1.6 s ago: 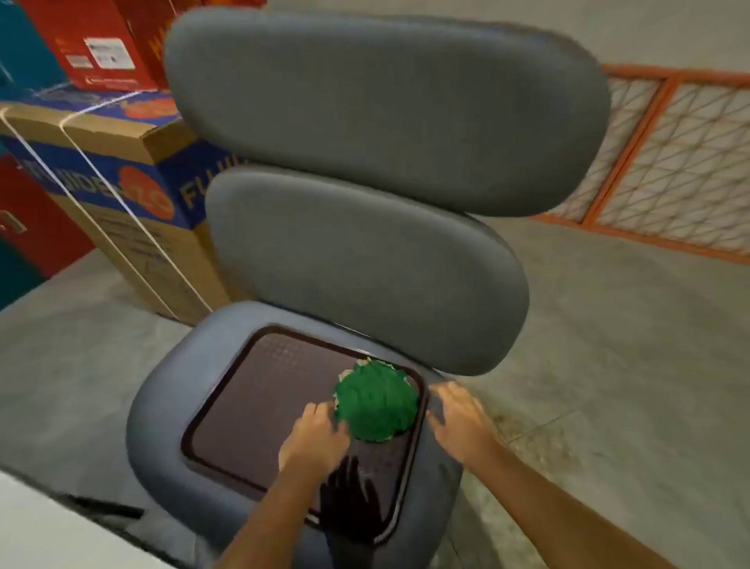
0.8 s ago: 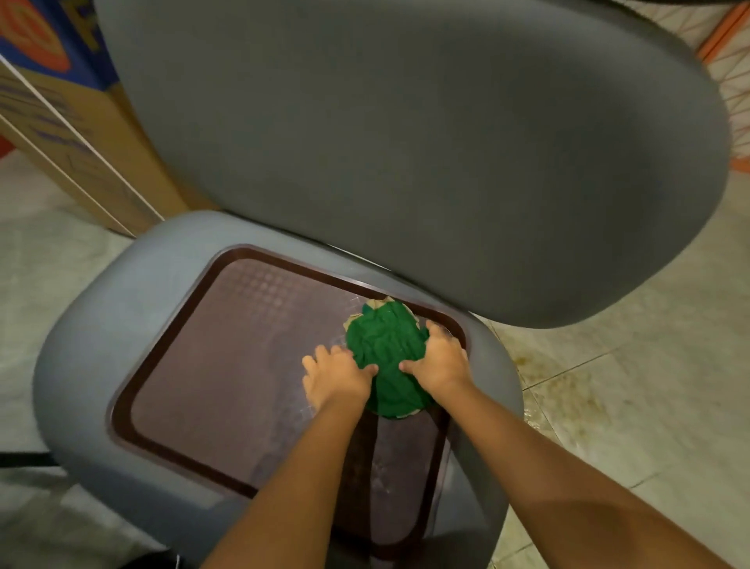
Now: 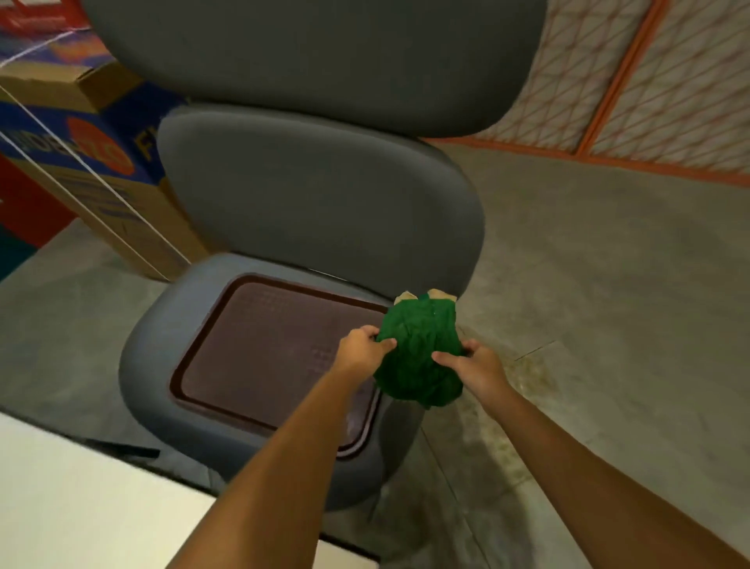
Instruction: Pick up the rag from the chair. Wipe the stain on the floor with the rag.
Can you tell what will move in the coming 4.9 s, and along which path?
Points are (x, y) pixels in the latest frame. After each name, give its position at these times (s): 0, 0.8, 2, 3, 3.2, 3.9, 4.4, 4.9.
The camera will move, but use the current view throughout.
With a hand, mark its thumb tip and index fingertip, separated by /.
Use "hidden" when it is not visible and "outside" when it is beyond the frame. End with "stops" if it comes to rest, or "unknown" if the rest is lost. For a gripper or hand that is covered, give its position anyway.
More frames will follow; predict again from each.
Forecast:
green rag: (420, 350) outside outside outside outside outside outside outside
left hand: (394, 341)/(382, 336) outside outside outside outside outside outside outside
right hand: (430, 357)/(445, 351) outside outside outside outside outside outside outside

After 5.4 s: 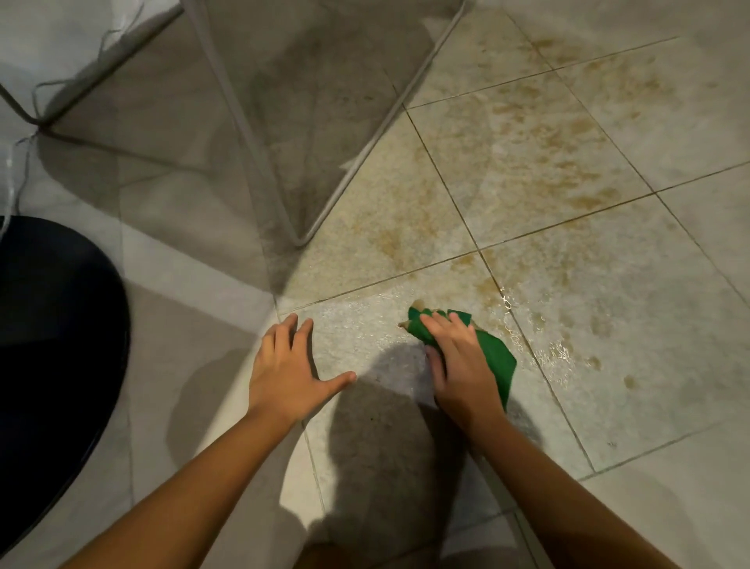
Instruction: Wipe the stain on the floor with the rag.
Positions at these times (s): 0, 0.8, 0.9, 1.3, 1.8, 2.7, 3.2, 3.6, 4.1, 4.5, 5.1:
green rag: (468, 352) (454, 360) (438, 370) (420, 321) (396, 300) (430, 288) (426, 298) (439, 337) (476, 325) (480, 325) (492, 334)
left hand: (356, 368)/(308, 309) (323, 359)/(275, 301) (324, 357)/(275, 300) (327, 358)/(274, 300) (340, 327)/(292, 265) (344, 329)/(294, 260) (341, 328)/(295, 262) (341, 329)/(294, 262) (399, 338)/(358, 264) (407, 354)/(371, 272) (410, 353)/(371, 272)
right hand: (428, 343)/(422, 314) (413, 349)/(413, 320) (389, 369)/(391, 332) (387, 321)/(375, 292) (362, 301)/(354, 274) (404, 285)/(402, 260) (393, 295)/(391, 271) (398, 330)/(395, 295) (447, 314)/(443, 290) (451, 324)/(444, 290) (458, 322)/(452, 291)

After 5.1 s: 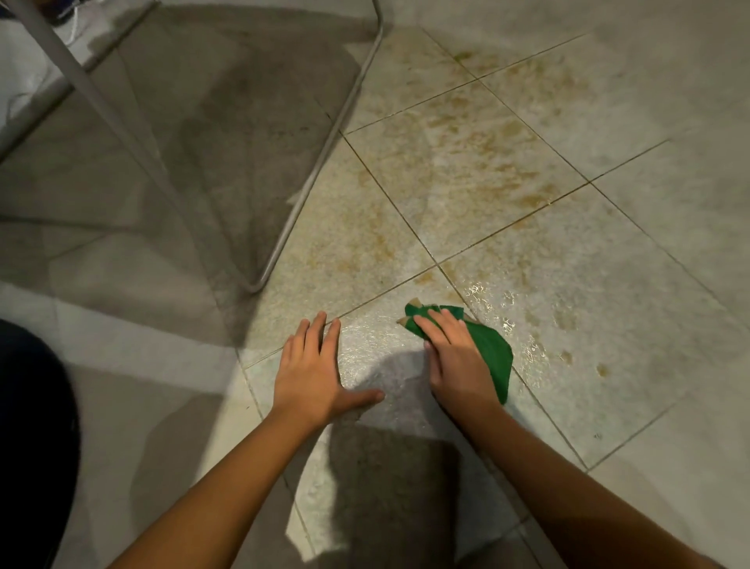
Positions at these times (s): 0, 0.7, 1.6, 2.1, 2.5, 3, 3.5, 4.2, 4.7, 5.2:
green rag: (465, 347) (503, 353) (544, 369) (566, 387) (548, 368) (584, 356) (570, 353) (549, 337) (494, 314) (466, 297)
left hand: (387, 385)/(334, 307) (425, 371)/(390, 294) (439, 378)/(387, 295) (464, 377)/(405, 300) (461, 383)/(398, 311) (463, 379)/(403, 301) (411, 338)/(346, 280) (399, 337)/(335, 283) stops
right hand: (430, 341)/(418, 312) (470, 341)/(465, 310) (513, 348)/(518, 318) (534, 370)/(535, 338) (509, 343)/(516, 314) (552, 327)/(566, 304) (536, 331)/(540, 305) (516, 313)/(520, 286) (456, 298)/(456, 273) (433, 282)/(432, 258)

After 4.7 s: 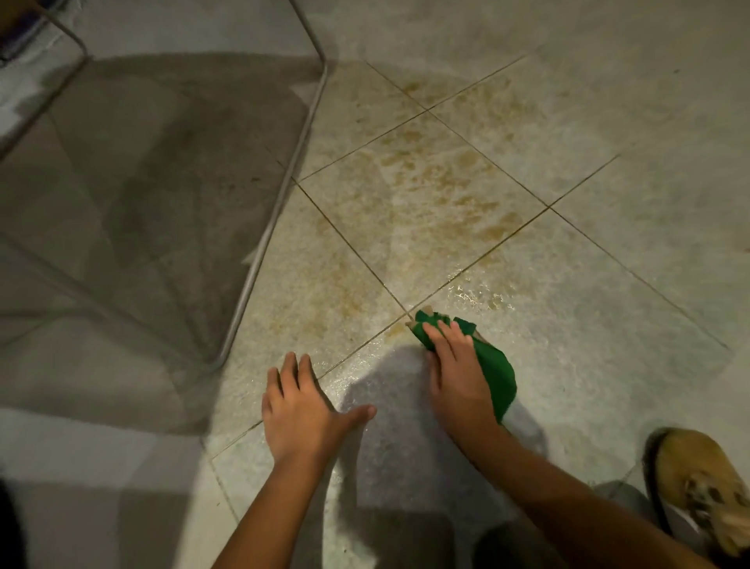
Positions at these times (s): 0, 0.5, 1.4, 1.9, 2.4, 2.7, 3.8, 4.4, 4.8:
green rag: (470, 363) (440, 347) (447, 338) (402, 328) (371, 353) (375, 316) (339, 337) (382, 343) (421, 315)
left hand: (374, 398)/(297, 343) (374, 399)/(298, 346) (339, 405)/(263, 353) (336, 403)/(264, 352) (301, 405)/(232, 363) (301, 405)/(233, 363) (302, 404)/(233, 363) (304, 405)/(234, 364) (338, 382)/(287, 334)
right hand: (429, 349)/(427, 321) (403, 336)/(400, 308) (414, 336)/(404, 310) (380, 341)/(351, 313) (347, 370)/(314, 340) (347, 321)/(324, 295) (325, 362)/(287, 332) (362, 352)/(331, 317) (396, 315)/(382, 287)

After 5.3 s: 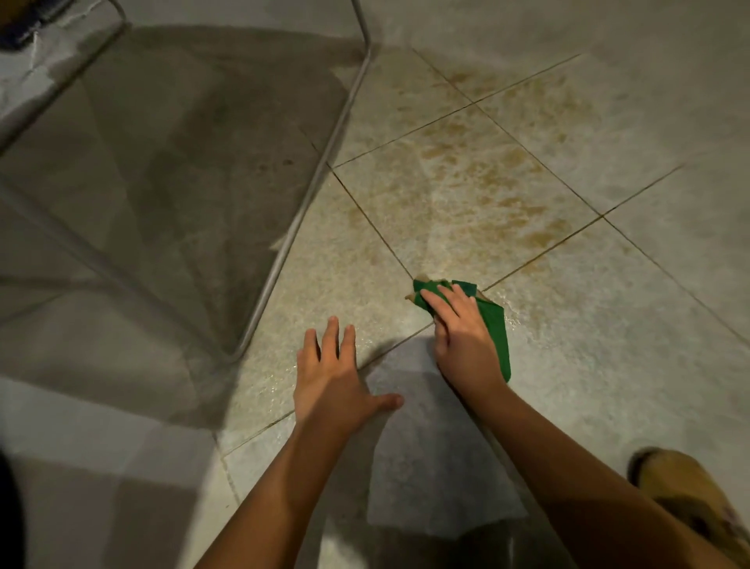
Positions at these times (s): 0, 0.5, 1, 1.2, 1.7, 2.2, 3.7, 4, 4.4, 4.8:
green rag: (468, 324) (466, 343) (492, 359) (496, 343) (584, 355) (598, 358) (553, 313) (494, 311) (506, 287) (453, 267)
left hand: (405, 389)/(345, 312) (405, 391)/(345, 314) (407, 388)/(349, 315) (436, 362)/(389, 295) (463, 372)/(419, 292) (463, 369)/(418, 294) (439, 336)/(390, 278) (434, 337)/(354, 290) (403, 345)/(329, 300) (404, 344)/(327, 300)
right hand: (443, 329)/(428, 291) (430, 334)/(420, 309) (453, 342)/(445, 317) (462, 337)/(454, 308) (556, 333)/(560, 310) (565, 338)/(565, 314) (516, 296)/(513, 278) (457, 320)/(445, 289) (469, 292)/(453, 272) (422, 274)/(406, 263)

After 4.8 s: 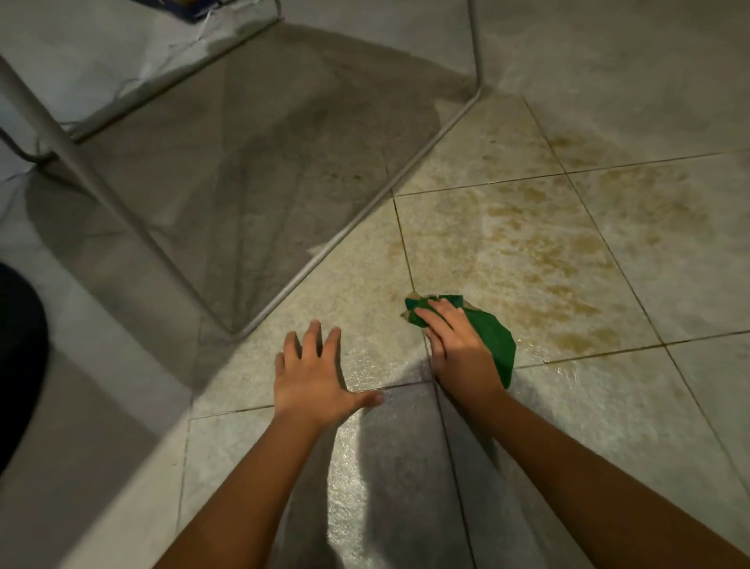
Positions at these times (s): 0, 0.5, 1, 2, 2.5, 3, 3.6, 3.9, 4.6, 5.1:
green rag: (468, 334) (422, 311) (416, 328) (418, 270) (402, 283) (431, 303) (446, 332) (445, 350) (456, 342) (499, 373)
left hand: (385, 390)/(335, 318) (385, 387)/(333, 316) (366, 377)/(331, 314) (358, 348)/(325, 290) (360, 346)/(330, 289) (357, 346)/(326, 290) (357, 350)/(324, 292) (361, 346)/(337, 293) (424, 379)/(382, 304) (423, 380)/(382, 305)
right hand: (433, 328)/(423, 311) (391, 319)/(378, 296) (393, 343)/(365, 313) (391, 267)/(382, 248) (373, 285)/(361, 268) (410, 317)/(390, 276) (407, 347)/(408, 313) (419, 349)/(405, 317) (433, 327)/(420, 309) (472, 362)/(456, 335)

